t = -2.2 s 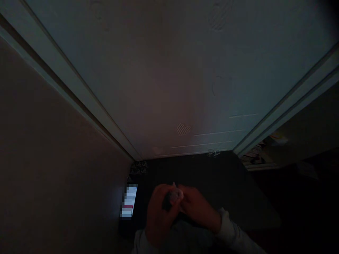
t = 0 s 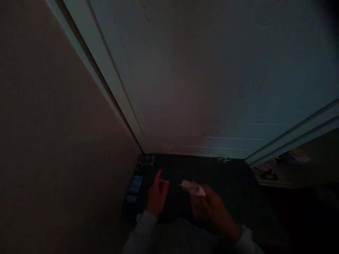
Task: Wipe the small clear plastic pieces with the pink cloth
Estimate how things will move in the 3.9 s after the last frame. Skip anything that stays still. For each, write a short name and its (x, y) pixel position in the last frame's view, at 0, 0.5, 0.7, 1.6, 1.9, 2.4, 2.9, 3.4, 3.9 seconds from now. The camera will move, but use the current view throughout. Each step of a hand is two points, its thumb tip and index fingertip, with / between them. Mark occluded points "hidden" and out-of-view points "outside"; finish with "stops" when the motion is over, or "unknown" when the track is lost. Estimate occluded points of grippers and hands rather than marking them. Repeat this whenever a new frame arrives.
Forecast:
pink and white cloth: (194, 192) (197, 192) (196, 192) (192, 195) (192, 182) (201, 187) (205, 193) (200, 200) (188, 192)
small clear plastic piece: (195, 189) (199, 190) (198, 191) (186, 194) (186, 189) (194, 195) (191, 192) (183, 187) (180, 190)
right hand: (200, 194)/(194, 193) (202, 196)/(196, 192) (201, 196)/(194, 191) (198, 198)/(188, 192) (201, 192)/(192, 178) (200, 183)/(195, 188) (206, 181)/(202, 195) (203, 194)/(190, 189) (187, 198)/(185, 201)

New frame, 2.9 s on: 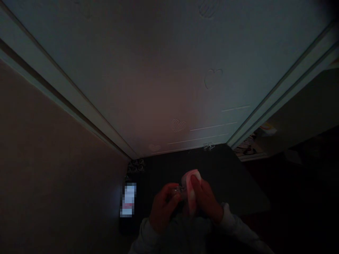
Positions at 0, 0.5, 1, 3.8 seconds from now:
pink and white cloth: (192, 188) (186, 198) (176, 191) (181, 198)
small clear plastic piece: (179, 190) (168, 190) (169, 191) (217, 151)
left hand: (179, 195)/(180, 187) (169, 190)/(171, 185) (164, 183)/(164, 178) (181, 202)/(178, 194)
right hand: (190, 176)/(190, 191) (187, 191)/(177, 188) (176, 197)/(176, 201) (216, 151)/(217, 151)

